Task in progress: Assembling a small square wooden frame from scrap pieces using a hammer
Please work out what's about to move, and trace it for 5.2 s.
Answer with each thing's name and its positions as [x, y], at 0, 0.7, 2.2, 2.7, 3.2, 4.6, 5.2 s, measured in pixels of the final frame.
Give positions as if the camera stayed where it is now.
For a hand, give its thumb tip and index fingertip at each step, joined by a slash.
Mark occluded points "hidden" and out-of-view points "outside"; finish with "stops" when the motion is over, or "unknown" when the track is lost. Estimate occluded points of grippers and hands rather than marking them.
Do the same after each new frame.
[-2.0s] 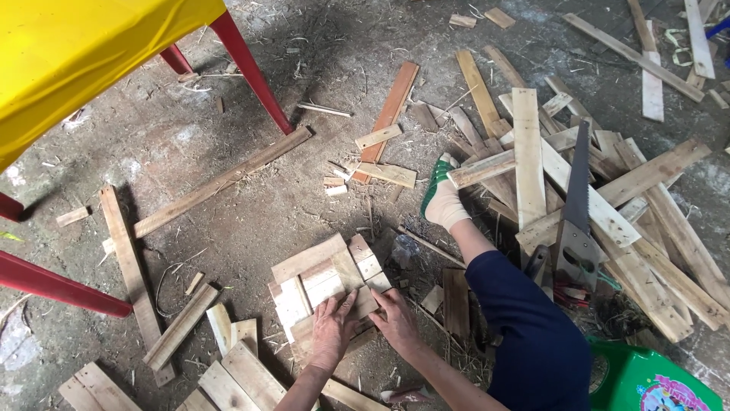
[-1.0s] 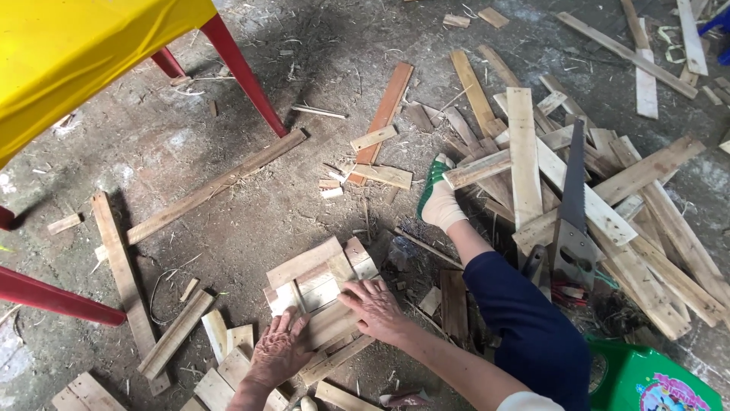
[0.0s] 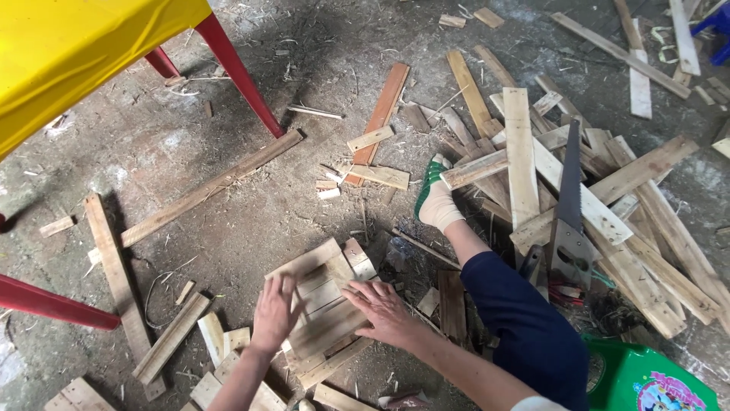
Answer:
short wooden plank: [326, 328] [329, 328] [326, 331] [322, 327] [323, 328] [393, 365] [380, 373]
left hand: [309, 297]/[295, 273] [302, 280]/[300, 250] [296, 281]/[297, 251] [295, 279]/[288, 249] [293, 356]/[282, 327] [286, 315]/[294, 301] [339, 353]/[320, 316]
right hand: [357, 334]/[344, 287] [365, 326]/[352, 296] [360, 331]/[348, 302] [355, 332]/[346, 298] [355, 327]/[340, 297] [406, 316]/[397, 312] [444, 321]/[449, 330]

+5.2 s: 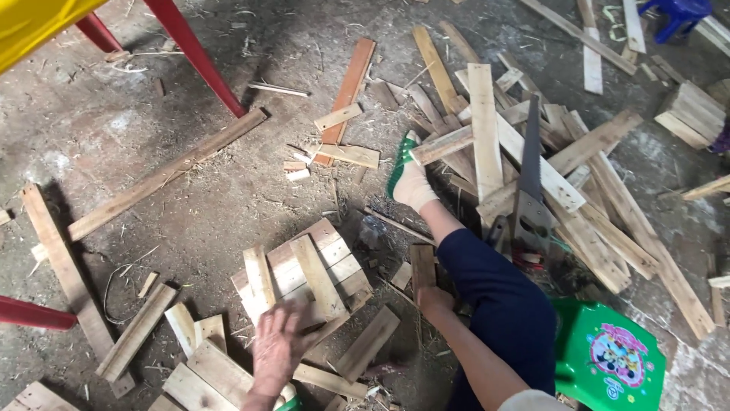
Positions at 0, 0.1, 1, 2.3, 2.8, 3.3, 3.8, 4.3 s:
hammer with dark metal handle: hidden hidden hidden [410, 334] [388, 299] [342, 243] [268, 288] [269, 276]
left hand: [323, 336]/[302, 301] [338, 331]/[320, 293] [331, 315]/[330, 293] [372, 353]/[365, 330] [318, 331]/[325, 323] [345, 327]/[308, 279] [336, 317]/[310, 281] [334, 314]/[317, 291]
right hand: [423, 299]/[428, 306] [424, 304]/[428, 309] [429, 280]/[426, 286] [381, 340]/[371, 339] [367, 344]/[364, 312] [349, 275]/[353, 276] [294, 293]/[297, 284] [284, 295]/[289, 291]

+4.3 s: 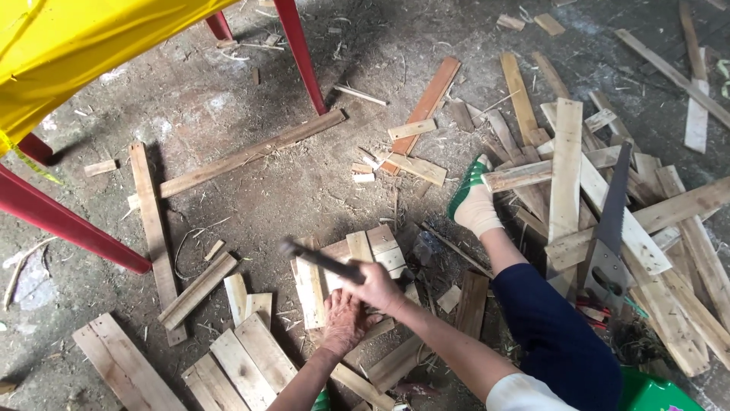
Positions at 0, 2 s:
hammer with dark metal handle: [327, 264] [380, 246]
left hand: [379, 314]/[365, 287] [382, 316]/[361, 273]
right hand: [338, 284]/[343, 282] [366, 267]/[368, 268]

